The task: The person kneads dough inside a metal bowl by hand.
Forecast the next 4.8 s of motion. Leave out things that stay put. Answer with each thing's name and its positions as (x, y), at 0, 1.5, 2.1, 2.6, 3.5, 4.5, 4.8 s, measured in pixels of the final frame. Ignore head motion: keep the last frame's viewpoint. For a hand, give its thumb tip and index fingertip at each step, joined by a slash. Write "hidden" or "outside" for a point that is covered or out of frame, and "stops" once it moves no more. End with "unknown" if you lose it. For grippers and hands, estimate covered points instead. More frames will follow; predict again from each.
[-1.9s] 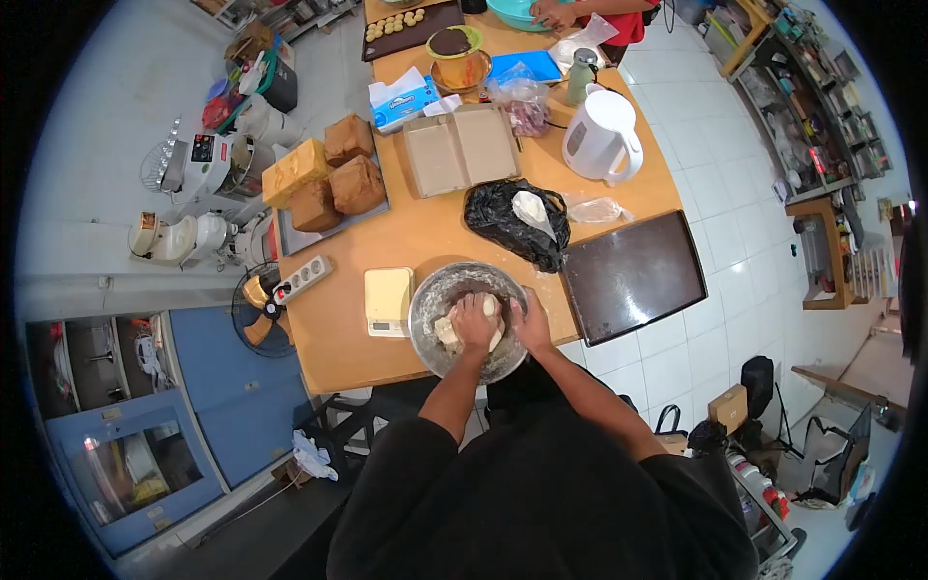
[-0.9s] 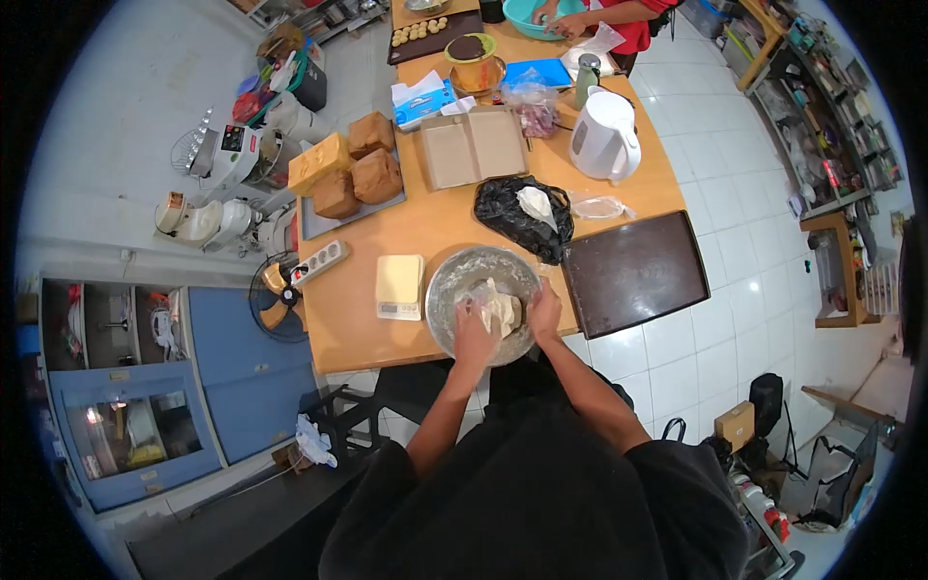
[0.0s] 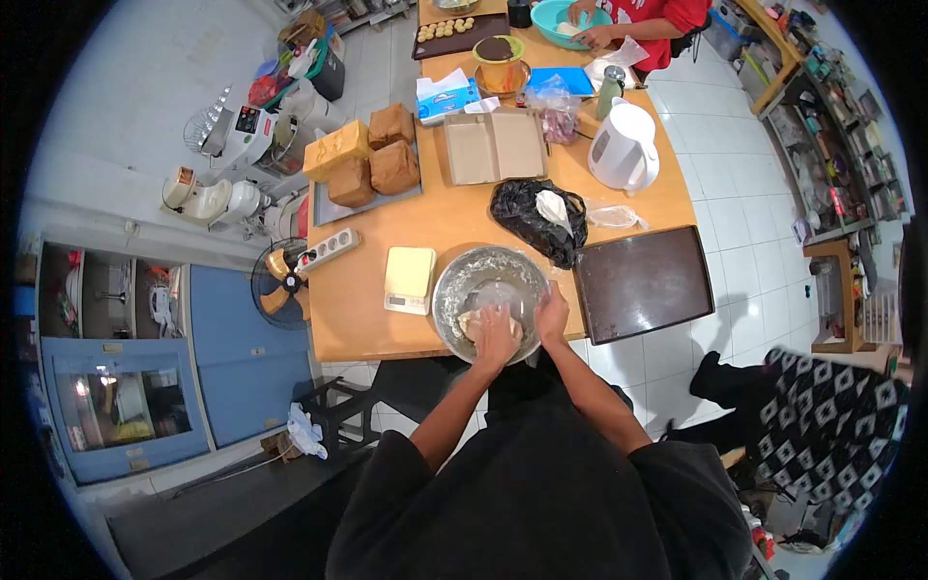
lump of pale dough: (486, 326) (513, 334) (501, 290) (456, 307) (491, 312) (491, 311) (492, 321)
left hand: (520, 326)/(506, 307) (527, 344)/(518, 327) (496, 317)/(492, 282) (468, 312)/(455, 281) (476, 297)/(473, 293) (507, 301)/(495, 283) (514, 327)/(514, 308)

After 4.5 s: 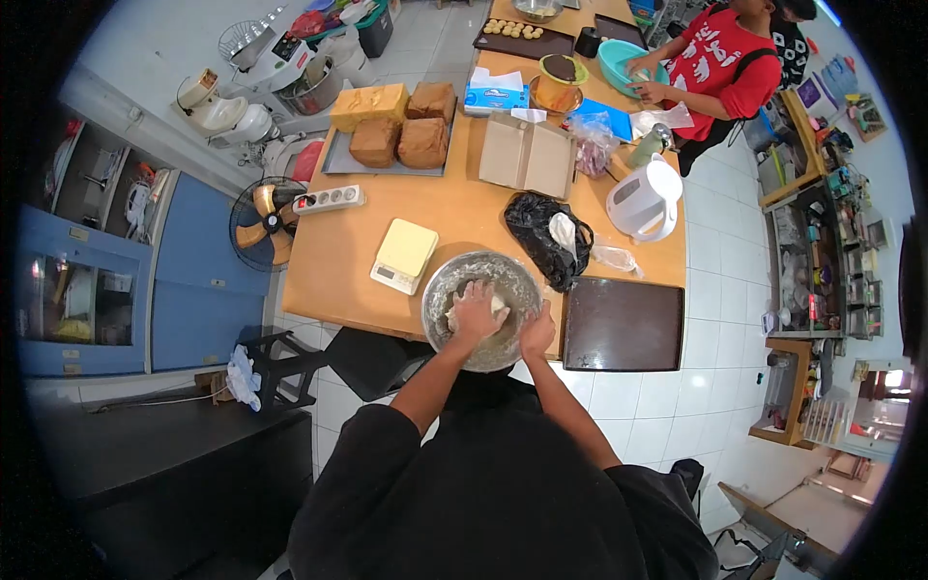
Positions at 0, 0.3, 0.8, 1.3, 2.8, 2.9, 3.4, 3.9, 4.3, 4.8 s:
lump of pale dough: (480, 310) (475, 320) (488, 336) (497, 326) (487, 329) (484, 329) (483, 321) (487, 334) (501, 320) (485, 297)
left hand: (498, 306)/(491, 284) (495, 332)/(500, 314) (492, 339)/(499, 328) (495, 325)/(507, 310) (496, 288)/(481, 274) (495, 303)/(485, 286) (494, 310)/(495, 295) (490, 331)/(498, 318) (500, 317)/(511, 299) (490, 289)/(492, 269)

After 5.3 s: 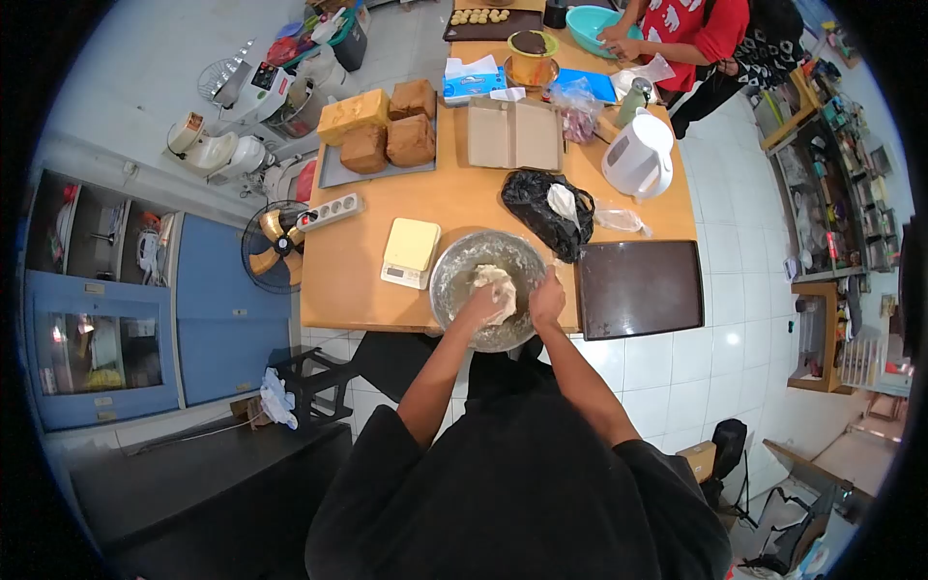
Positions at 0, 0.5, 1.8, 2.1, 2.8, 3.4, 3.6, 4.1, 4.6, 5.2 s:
lump of pale dough: (494, 291) (490, 295) (501, 314) (499, 314) (499, 296) (493, 301) (500, 305) (496, 299) (500, 285) (500, 285)
left hand: (510, 299)/(508, 283) (472, 278)/(462, 270) (502, 278)/(501, 277) (507, 286)/(499, 282) (504, 274)/(502, 260) (524, 292)/(514, 278) (519, 320)/(520, 313) (499, 299)/(483, 286) (512, 275)/(510, 261) (514, 271)/(507, 255)
right hand: (540, 282)/(547, 270) (540, 282)/(546, 272) (545, 284)/(554, 269) (545, 280)/(552, 273) (542, 278)/(548, 279) (547, 282)/(553, 274) (548, 282)/(554, 272) (544, 284)/(554, 275) (542, 278)/(550, 279) (545, 286)/(549, 297)

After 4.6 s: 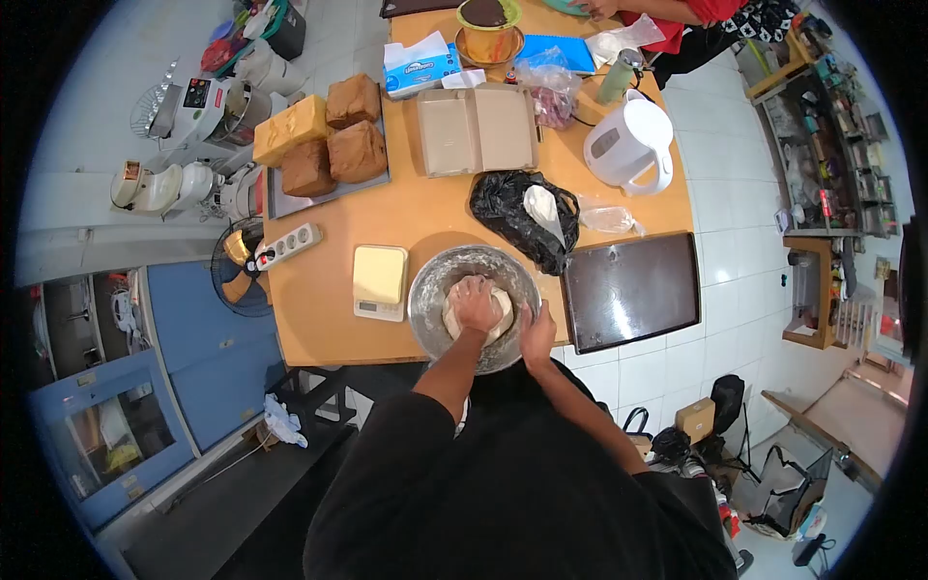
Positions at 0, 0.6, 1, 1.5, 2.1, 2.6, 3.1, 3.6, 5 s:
lump of pale dough: (481, 312) (481, 312) (490, 333) (479, 340) (471, 336) (480, 307) (487, 327) (481, 308) (472, 339)
left hand: (493, 299)/(489, 283) (494, 295)/(485, 277) (480, 333)/(475, 322) (510, 342)/(508, 321) (467, 307)/(460, 294) (477, 255)/(469, 256) (510, 314)/(502, 304) (467, 275)/(472, 280) (481, 333)/(471, 325)
right hand: (526, 305)/(535, 303) (530, 308)/(535, 316) (523, 305)/(529, 303) (523, 295)/(528, 291) (515, 294)/(520, 291) (515, 278)/(524, 279) (503, 273)/(512, 263) (513, 313)/(519, 304) (519, 294)/(520, 283)

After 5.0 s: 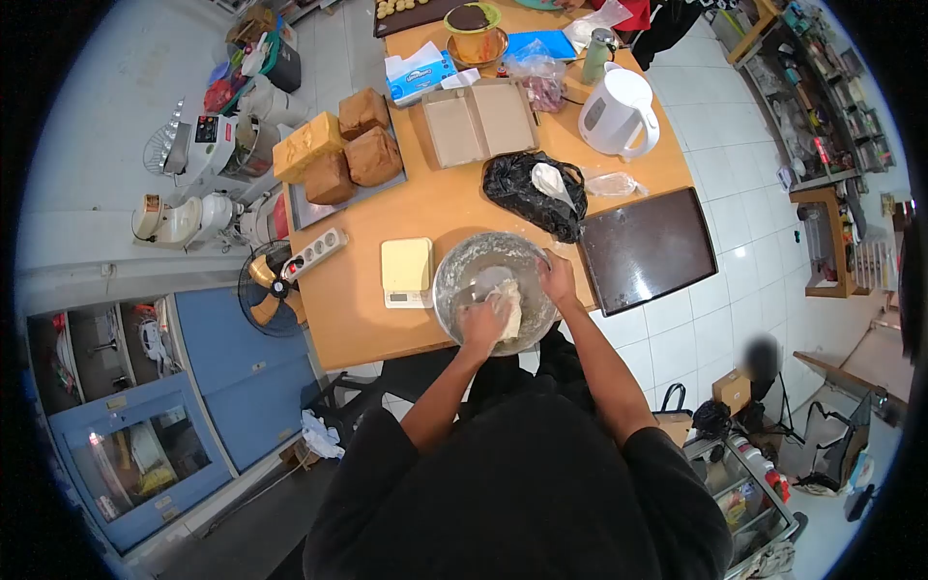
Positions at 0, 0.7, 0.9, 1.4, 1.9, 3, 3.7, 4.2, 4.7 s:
metal mixing bowl: (494, 293) (494, 291) (492, 289) (502, 282) (486, 292) (493, 286) (499, 279) (508, 272) (508, 267)
lump of pale dough: (502, 310) (504, 291) (503, 285) (510, 290) (496, 300) (499, 290) (498, 295) (515, 290) (516, 277)
left hand: (509, 302)/(498, 297) (520, 268)/(518, 260) (512, 257)/(510, 253) (535, 286)/(538, 286) (526, 284)/(512, 260) (520, 254)/(515, 249) (512, 301)/(506, 308) (514, 258)/(502, 249) (516, 237)/(513, 238)
right hand: (540, 260)/(539, 251) (537, 256)/(538, 254) (538, 264)/(542, 254) (556, 277)/(558, 269) (534, 268)/(537, 260) (548, 284)/(551, 280) (556, 276)/(560, 269) stops

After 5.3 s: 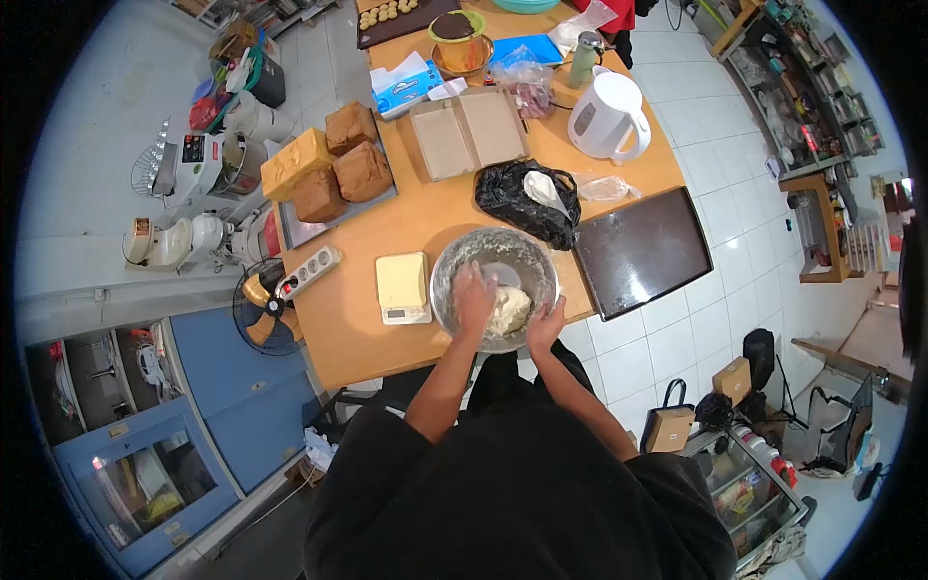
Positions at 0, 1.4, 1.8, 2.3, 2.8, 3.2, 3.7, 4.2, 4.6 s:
metal mixing bowl: (494, 290) (490, 297) (491, 301) (478, 316) (474, 318) (471, 310) (478, 303) (468, 304) (476, 299)
lump of pale dough: (505, 310) (498, 301) (499, 320) (507, 328) (498, 328) (499, 324) (495, 329) (488, 311) (497, 304)
left hand: (494, 280)/(480, 266) (499, 265)/(493, 265) (516, 324)/(513, 321) (522, 311)/(508, 291) (495, 300)/(480, 289) (512, 292)/(487, 275) (505, 309)/(504, 316) (494, 283)/(482, 269) (497, 271)/(479, 255)
right hand: (547, 300)/(554, 294) (533, 317)/(548, 309) (543, 304)/(547, 298) (524, 283)/(526, 277) (502, 275)/(507, 265) (526, 301)/(527, 296) (530, 279)/(531, 284) (518, 275)/(522, 282) (526, 288)/(529, 286)

